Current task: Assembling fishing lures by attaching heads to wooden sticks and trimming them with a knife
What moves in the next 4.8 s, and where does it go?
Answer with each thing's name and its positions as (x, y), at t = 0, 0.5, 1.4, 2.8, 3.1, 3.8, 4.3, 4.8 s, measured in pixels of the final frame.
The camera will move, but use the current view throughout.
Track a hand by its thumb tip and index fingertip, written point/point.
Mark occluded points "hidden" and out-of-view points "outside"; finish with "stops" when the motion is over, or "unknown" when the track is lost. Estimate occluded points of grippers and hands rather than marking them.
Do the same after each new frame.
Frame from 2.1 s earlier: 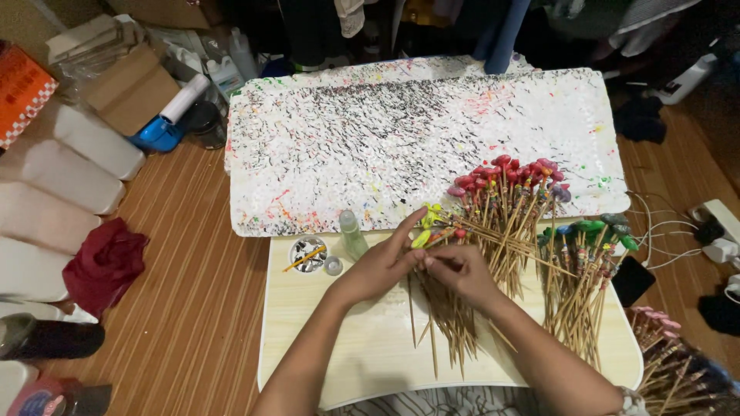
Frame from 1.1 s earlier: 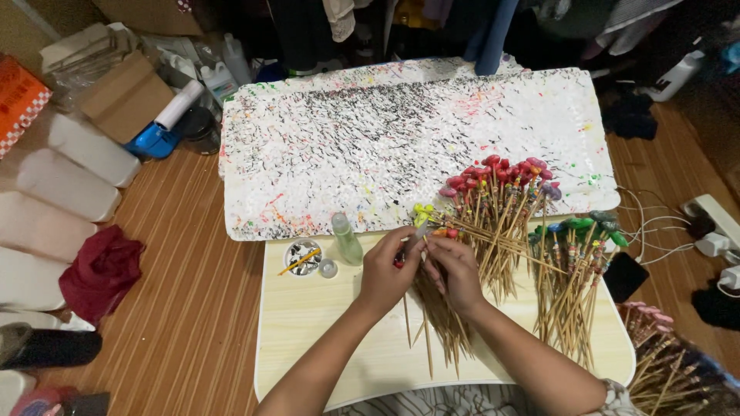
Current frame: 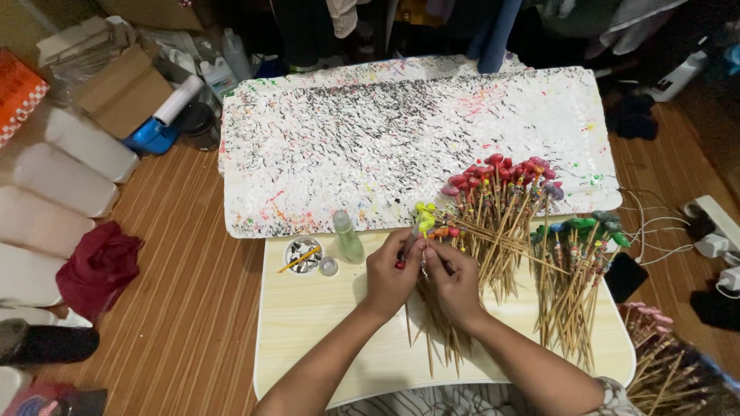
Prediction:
red-handled utility knife: (405, 252) (406, 251) (388, 266) (394, 264) (402, 266) (408, 264) (388, 246) (386, 273)
yellow-headed lure on a stick: (432, 266) (433, 266) (429, 274) (431, 276) (434, 275) (472, 243) (452, 255) (458, 266)
left hand: (424, 242)/(420, 234) (424, 242)/(420, 234) (411, 244)/(412, 240) (407, 247)/(404, 244) (413, 248)/(411, 248) (426, 254)/(427, 254) (404, 238)/(410, 229) (399, 268)/(393, 246)
right hand: (425, 251)/(418, 237) (423, 254)/(418, 241) (423, 255)/(415, 243) (419, 259)/(422, 254) (424, 254)/(427, 249) (463, 220)/(470, 218) (444, 227)/(440, 221) (435, 252)/(432, 240)

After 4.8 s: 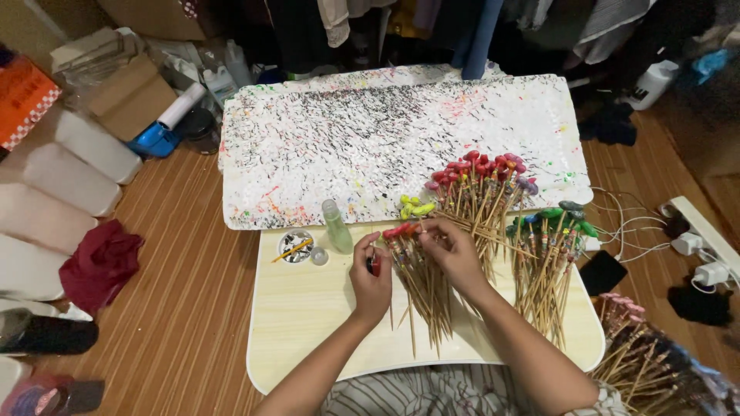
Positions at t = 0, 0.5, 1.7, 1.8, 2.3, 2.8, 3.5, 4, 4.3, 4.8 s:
red-handled utility knife: (373, 259) (370, 244) (357, 241) (343, 243) (304, 238) (313, 239) (339, 240) (343, 246) stops
small bottle of green liquid: (336, 228) (336, 228) (336, 228) (336, 228) (335, 230) (348, 195) (381, 197) (394, 196) (389, 192) (385, 190)
yellow-headed lure on a stick: (441, 254) (426, 272) hidden hidden (425, 273) hidden hidden hidden hidden hidden
left hand: (386, 254)/(380, 234) (382, 249)/(377, 227) (338, 217)/(377, 217) (322, 219)/(366, 218) (284, 218)/(323, 221) (298, 222)/(330, 229) (335, 233)/(351, 242) (340, 236)/(359, 246) stops
right hand: (420, 241)/(417, 230) (415, 255)/(416, 247) (391, 222)/(388, 210) (374, 227)/(373, 211) (335, 238)/(339, 210) (351, 196)/(345, 171) (377, 208)/(373, 183) (388, 211)/(382, 186) (384, 207)/(378, 183) (381, 206)/(376, 187)

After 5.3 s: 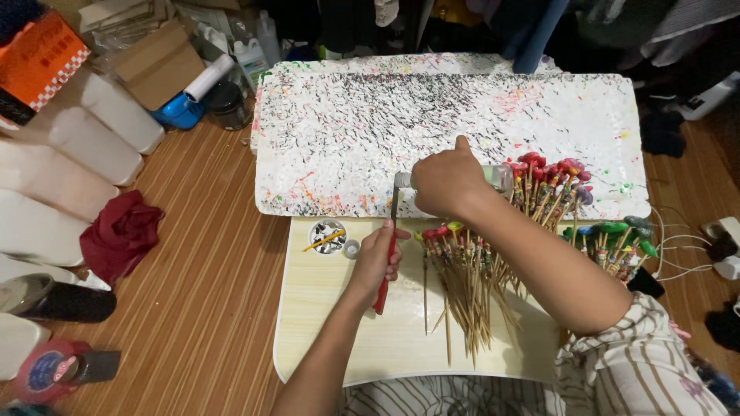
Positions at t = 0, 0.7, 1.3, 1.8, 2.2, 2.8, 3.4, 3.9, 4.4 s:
red-handled utility knife: (391, 239) (361, 225) (363, 223) (354, 206) (351, 201) (340, 212) (342, 230) (343, 232) (346, 218)
small bottle of green liquid: (451, 179) (412, 180) (419, 179) (412, 176) (398, 182) (400, 175) (384, 195) (389, 192) (385, 205)
left hand: (387, 219)/(408, 237) (369, 216)/(379, 222) (371, 217)/(379, 224) (351, 205)/(368, 218) (355, 197)/(359, 213) (350, 211)/(343, 226) (333, 198)/(359, 228) (338, 206)/(357, 234) (360, 218)/(350, 229)
right hand: (432, 194)/(435, 194) (408, 190)/(400, 170) (408, 189)/(401, 165) (405, 191)/(398, 163) (389, 196)/(380, 168) (391, 191)/(384, 159) (377, 215)/(370, 180) (383, 211)/(380, 175) (380, 222)/(376, 190)

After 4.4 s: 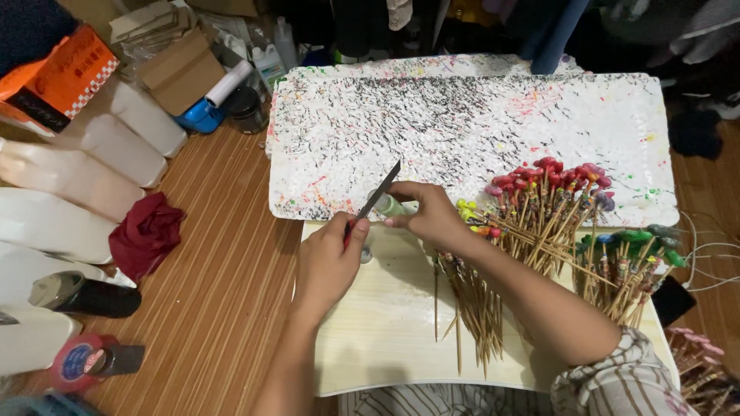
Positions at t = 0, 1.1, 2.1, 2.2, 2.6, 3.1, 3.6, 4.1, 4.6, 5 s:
red-handled utility knife: (354, 223) (352, 233) (343, 248) (344, 248) (354, 244) (364, 226) (351, 233) (416, 241) (434, 223) (435, 218)
small bottle of green liquid: (393, 209) (407, 204) (388, 225) (389, 225) stops
left hand: (367, 223)/(358, 233) (363, 238)/(348, 241) (330, 220)/(360, 242) (330, 221)/(360, 241) (345, 221)/(368, 239) (377, 228)/(360, 230) (358, 241)/(352, 243) (432, 234)/(443, 242) (451, 211)/(455, 224) (454, 206)/(457, 218)
right hand: (389, 226)/(385, 195) (399, 217)/(394, 182) (381, 237)/(376, 204) (380, 235)/(376, 204) (383, 233)/(379, 205) (389, 234)/(383, 212) (394, 238)/(394, 194) (495, 214)/(492, 205) (488, 228)/(490, 221) (504, 210)/(508, 207)

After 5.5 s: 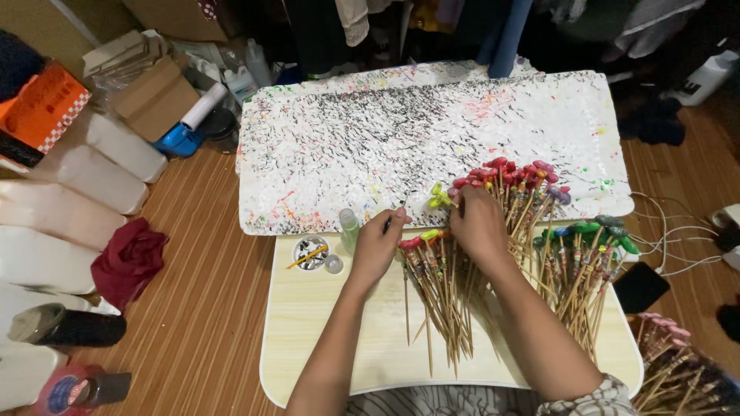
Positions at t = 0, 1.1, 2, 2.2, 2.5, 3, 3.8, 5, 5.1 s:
red-handled utility knife: (387, 224) (400, 242) (403, 241) (402, 241) (401, 242) (401, 242) (395, 244) (395, 245) (402, 242)
yellow-headed lure on a stick: (474, 240) (468, 250) (472, 256) (473, 256) (472, 256) (476, 253) (470, 256) (451, 275) (466, 268)
left hand: (400, 212)/(409, 224) (401, 246)/(407, 215) (402, 243)/(410, 217) (402, 244)/(410, 216) (400, 244)/(409, 217) (401, 246)/(410, 216) (393, 247)/(407, 215) (401, 241)/(398, 225) (398, 247)/(409, 217)
right hand: (456, 211)/(460, 208) (439, 225)/(431, 228) (441, 231)/(433, 238) (441, 231)/(434, 237) (442, 232)/(435, 239) (448, 227)/(439, 236) (440, 230)/(429, 239) (415, 249)/(409, 243) (433, 236)/(422, 237)

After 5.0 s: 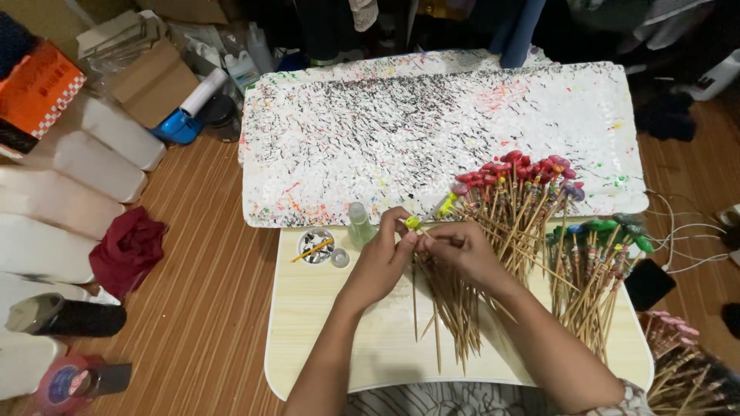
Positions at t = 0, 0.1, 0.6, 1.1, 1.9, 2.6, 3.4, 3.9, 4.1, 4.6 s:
yellow-headed lure on a stick: (461, 270) (476, 263) (471, 265) (468, 266) (468, 268) (465, 270) (474, 268) (474, 267) (474, 267) (483, 265)
left hand: (411, 236)/(408, 218) (409, 241)/(419, 211) (409, 238)/(416, 206) (405, 233)/(416, 200) (408, 235)/(416, 205) (410, 233)/(416, 200) (410, 235)/(423, 206) (407, 238)/(420, 210) (408, 238)/(420, 210) (411, 242)/(426, 208)
right hand: (424, 243)/(418, 237) (443, 231)/(432, 231) (441, 225)/(432, 233) (445, 228)/(432, 229) (442, 227)/(432, 230) (435, 233)/(424, 229) (447, 231)/(434, 229) (445, 231)/(435, 236) (445, 231)/(434, 236) (446, 233)/(435, 230)

